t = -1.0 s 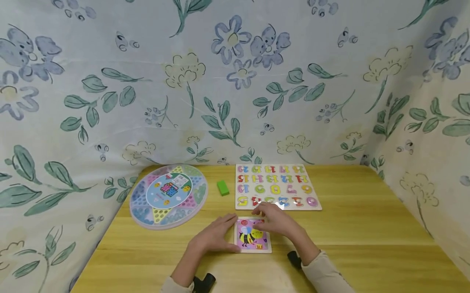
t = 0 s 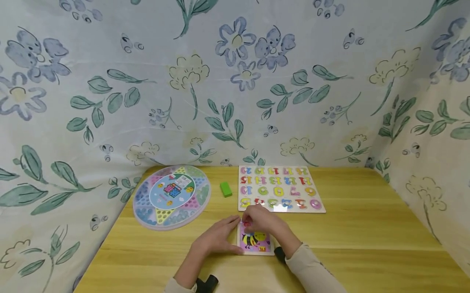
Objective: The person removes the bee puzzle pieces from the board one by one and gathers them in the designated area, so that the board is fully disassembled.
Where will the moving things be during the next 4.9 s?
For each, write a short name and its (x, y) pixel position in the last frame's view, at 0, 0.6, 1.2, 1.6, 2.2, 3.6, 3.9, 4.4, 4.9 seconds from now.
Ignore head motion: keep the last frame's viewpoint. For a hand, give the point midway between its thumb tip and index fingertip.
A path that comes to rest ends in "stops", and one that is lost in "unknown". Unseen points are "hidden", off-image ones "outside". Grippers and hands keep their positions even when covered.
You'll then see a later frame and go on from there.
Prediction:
pink corner puzzle piece with red flower: (247, 225) (247, 225) (246, 224) (246, 224) (248, 224) (277, 225) stops
right hand: (247, 229) (246, 230) (247, 229) (247, 229) (252, 228) (283, 228) stops

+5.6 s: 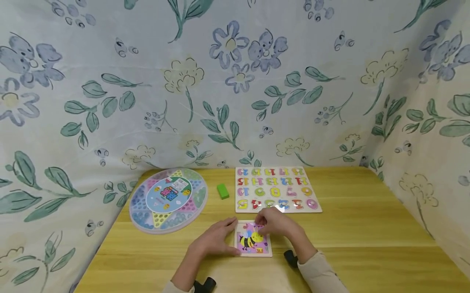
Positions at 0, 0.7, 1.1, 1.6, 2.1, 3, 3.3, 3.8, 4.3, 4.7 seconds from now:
pink edge puzzle piece with wing tip: (252, 227) (252, 227) (252, 228) (251, 228) (252, 227) (261, 228) (269, 227) (279, 227) (287, 226) (289, 226)
right hand: (260, 230) (254, 231) (254, 231) (255, 231) (255, 230) (266, 231) (275, 230) (284, 230) (293, 230) (296, 230)

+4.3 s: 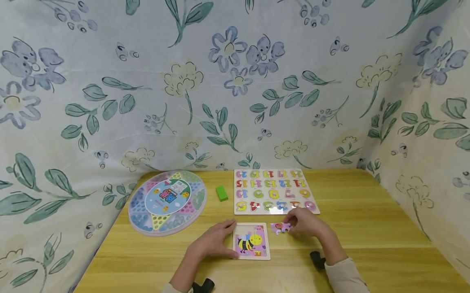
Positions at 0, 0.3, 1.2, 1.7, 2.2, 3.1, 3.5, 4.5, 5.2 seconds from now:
pink corner puzzle piece with hearts: (259, 230) (259, 230) (259, 230) (259, 230) (260, 230) (259, 230) (259, 229) (260, 229) (272, 228)
right hand: (291, 231) (294, 231) (291, 230) (274, 230) (264, 233) (264, 233) (264, 233) (266, 232) (279, 231)

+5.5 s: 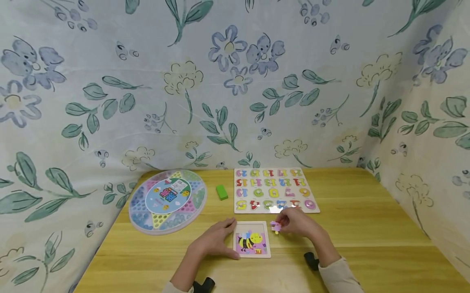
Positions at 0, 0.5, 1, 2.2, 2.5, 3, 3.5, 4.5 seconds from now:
pink corner puzzle piece with hearts: (276, 226) (285, 227) (292, 227) (299, 227) (299, 227) hidden hidden (298, 227)
right hand: (282, 229) (292, 230) (299, 230) (305, 231) (305, 231) (297, 230) (278, 230) (249, 238)

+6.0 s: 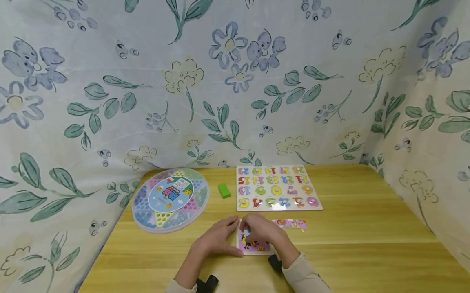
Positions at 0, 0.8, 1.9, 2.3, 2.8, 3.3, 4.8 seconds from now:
pink edge puzzle piece with bee tail: (245, 234) (246, 233) (259, 231) (266, 230) (277, 230) (280, 232) (280, 232)
right hand: (247, 238) (248, 237) (262, 236) (268, 235) (279, 234) (285, 236) (286, 237)

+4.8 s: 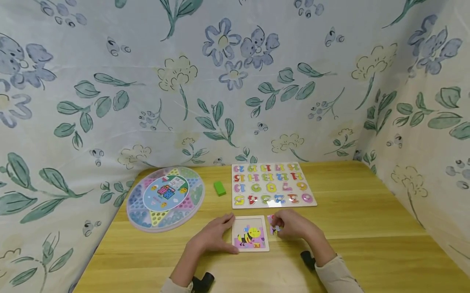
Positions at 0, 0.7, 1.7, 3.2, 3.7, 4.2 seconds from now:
right hand: (281, 233) (281, 233) (256, 234) (253, 233) (254, 233) (259, 232)

